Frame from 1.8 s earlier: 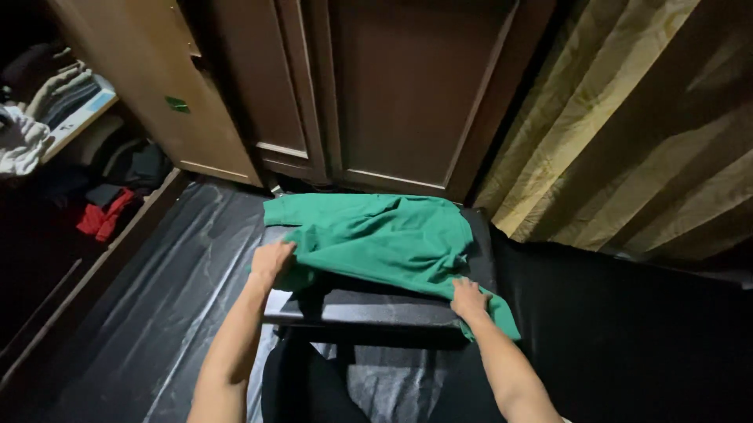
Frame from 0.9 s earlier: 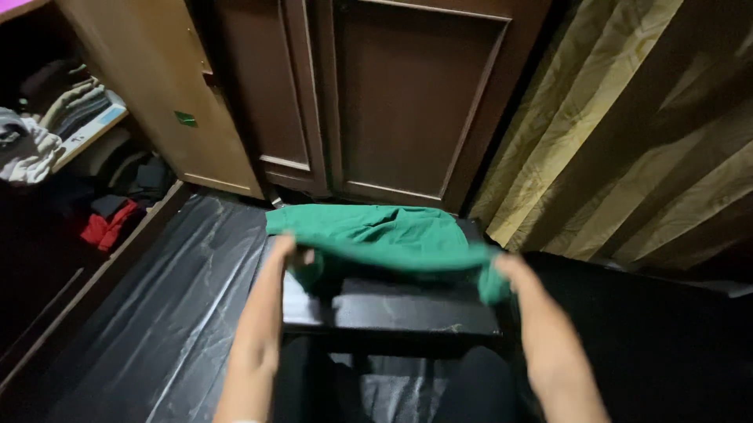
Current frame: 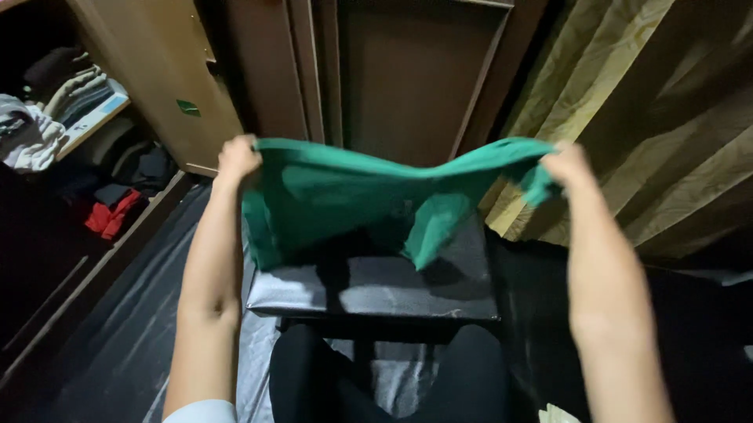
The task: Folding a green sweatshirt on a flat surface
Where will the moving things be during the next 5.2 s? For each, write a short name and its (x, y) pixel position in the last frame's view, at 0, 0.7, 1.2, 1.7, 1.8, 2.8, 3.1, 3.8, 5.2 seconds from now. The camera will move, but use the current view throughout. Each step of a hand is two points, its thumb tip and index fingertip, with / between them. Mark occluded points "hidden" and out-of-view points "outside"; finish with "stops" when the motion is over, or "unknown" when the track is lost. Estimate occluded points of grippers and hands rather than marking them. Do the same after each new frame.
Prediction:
green sweatshirt: (376, 197) (431, 57) (381, 237) (379, 238) (381, 235) (381, 239) (380, 246) (380, 237) (377, 267)
left hand: (258, 155)/(258, 143) (267, 38)/(268, 16) (291, 263)/(294, 261) (312, 277)/(309, 266) (309, 270)/(297, 265) (295, 274)/(280, 262) (290, 273)/(275, 277) (267, 252)/(277, 259) (280, 289)/(281, 279)
right hand: (538, 163)/(540, 161) (630, 59)/(654, 24) (494, 282)/(492, 273) (446, 295)/(449, 273) (446, 294)/(450, 278) (459, 302)/(479, 294) (468, 308)/(480, 303) (513, 259)/(506, 257) (481, 337)/(490, 338)

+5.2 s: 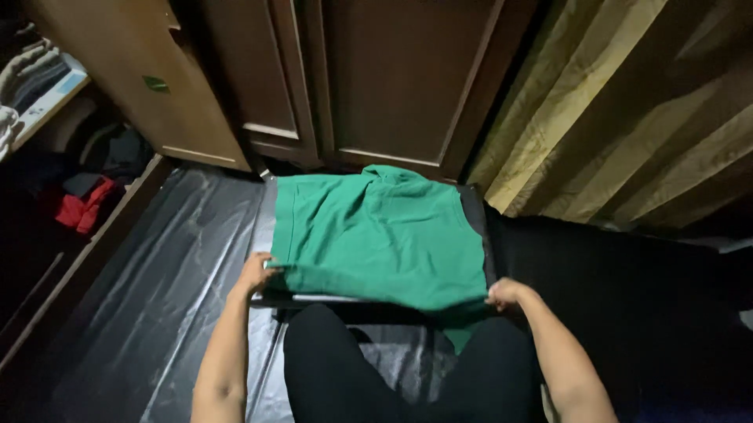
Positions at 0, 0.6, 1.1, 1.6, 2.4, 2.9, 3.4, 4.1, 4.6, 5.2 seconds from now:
green sweatshirt: (376, 239) (369, 214) (369, 212) (369, 203) (363, 200) (369, 205) (379, 223) (373, 220) (383, 223) (377, 224)
left hand: (279, 266)/(278, 256) (288, 242)/(266, 232) (282, 240)/(272, 230) (288, 244)/(277, 246) (280, 222)/(272, 221) (280, 232)/(271, 232) (263, 257)/(253, 250) (444, 192)/(431, 183) (423, 136)/(416, 130) (309, 252)/(306, 240)
right hand: (483, 301)/(493, 301) (487, 188)/(491, 185) (462, 247)/(471, 252) (460, 204)/(468, 193) (458, 222)/(463, 220) (470, 236)/(478, 227) (485, 259)/(495, 245) (467, 250)/(483, 222) (469, 257)/(485, 228) (465, 255)/(478, 227)

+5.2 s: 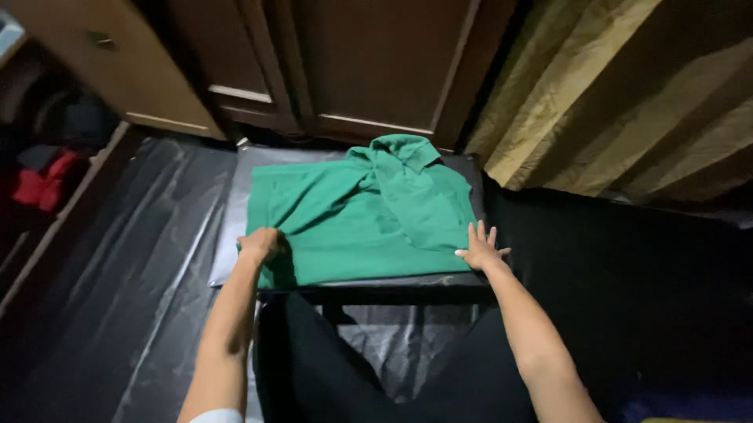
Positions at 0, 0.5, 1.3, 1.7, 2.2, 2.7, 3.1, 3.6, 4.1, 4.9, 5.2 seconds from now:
green sweatshirt: (359, 221) (356, 220) (352, 210) (343, 216) (335, 226) (330, 222) (340, 219) (352, 222) (356, 216) (350, 232) (360, 242)
left hand: (282, 253)/(280, 238) (284, 212)/(282, 189) (285, 187)/(275, 168) (358, 267)/(365, 242) (292, 279)/(286, 252) (291, 276)/(281, 250) (279, 282)/(270, 254) (272, 281)/(253, 254) (410, 271)/(407, 242) (257, 292)/(241, 268) (304, 266)/(305, 245)
right hand: (455, 255)/(471, 223) (415, 250)/(439, 219) (422, 246)/(435, 220) (416, 252)/(429, 227) (409, 255)/(421, 227) (398, 263)/(396, 254) (450, 254)/(466, 231) (403, 280)/(403, 250) (476, 263)/(486, 239) (411, 276)/(423, 245) (416, 276)/(431, 240)

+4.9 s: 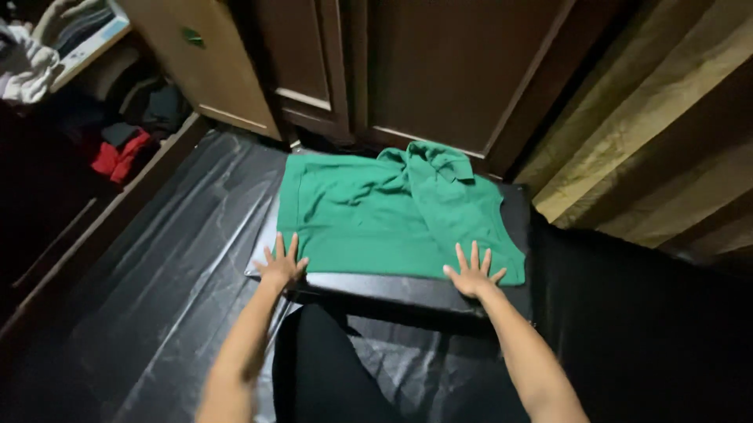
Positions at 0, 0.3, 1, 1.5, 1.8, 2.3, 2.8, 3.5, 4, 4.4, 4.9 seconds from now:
left hand: (305, 256)/(295, 234) (348, 242)/(352, 225) (419, 175)/(415, 173) (448, 173)/(458, 163) (451, 181)/(465, 169) (453, 199)/(462, 186) (390, 271)/(406, 253) (365, 252)/(365, 226) (358, 239)/(362, 219) (354, 237)/(359, 216) (358, 246)/(359, 224)
right hand: (444, 267)/(459, 241) (448, 267)/(467, 237) (449, 269)/(471, 238) (456, 267)/(477, 237) (457, 264)/(477, 234) (455, 261)/(476, 232) (447, 266)/(469, 237) (445, 256)/(464, 229) (375, 253)/(377, 226) (483, 266)/(490, 241) (454, 268)/(464, 242)

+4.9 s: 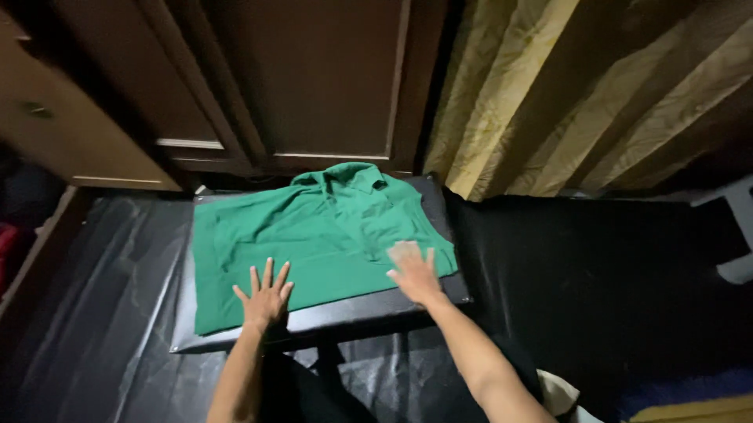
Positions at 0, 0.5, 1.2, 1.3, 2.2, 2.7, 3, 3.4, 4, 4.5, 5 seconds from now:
green sweatshirt: (318, 244) (304, 251) (303, 247) (306, 251) (319, 240) (320, 238) (321, 240) (324, 238) (316, 237) (311, 242) (314, 243)
left hand: (292, 285)/(286, 263) (401, 237)/(403, 216) (401, 240)/(403, 231) (403, 246)/(408, 226) (247, 293)/(251, 271) (252, 292)/(246, 268) (244, 295)/(243, 272) (247, 294)/(246, 270) (248, 291)/(247, 267) (248, 295)/(241, 271) (300, 275)/(296, 248)
right hand: (389, 276)/(391, 249) (414, 271)/(423, 247) (416, 274)/(426, 251) (416, 273)/(425, 251) (421, 268)/(428, 245) (352, 272)/(354, 238) (264, 295)/(262, 265) (284, 305)/(276, 279) (407, 270)/(409, 246) (315, 308)/(307, 281) (406, 277)/(414, 252)

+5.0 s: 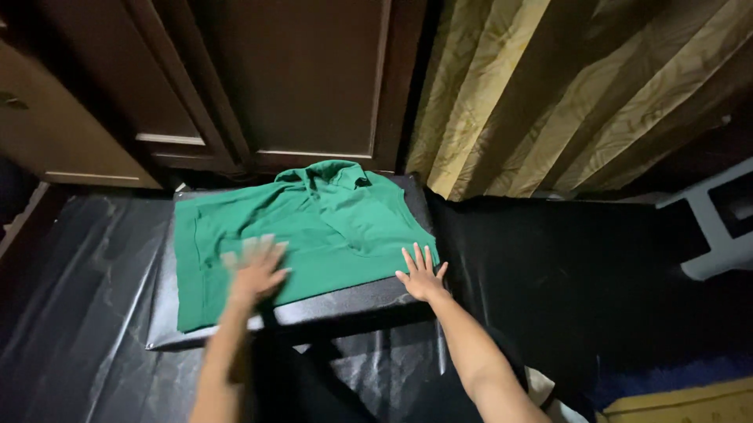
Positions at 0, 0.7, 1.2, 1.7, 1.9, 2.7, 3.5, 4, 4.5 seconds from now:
left hand: (289, 273)/(285, 245) (255, 288)/(256, 263) (222, 295)/(210, 268) (230, 292)/(219, 269) (223, 293)/(213, 270) (219, 293)/(209, 269) (224, 293)/(214, 269) (225, 293)/(215, 269) (231, 289)/(221, 265)
right hand: (396, 273)/(404, 248) (394, 274)/(401, 247) (388, 265)/(396, 240) (241, 292)/(232, 263) (235, 300)/(231, 272) (325, 289)/(315, 263) (285, 286)/(297, 252) (388, 268)/(387, 242) (358, 251)/(376, 223)

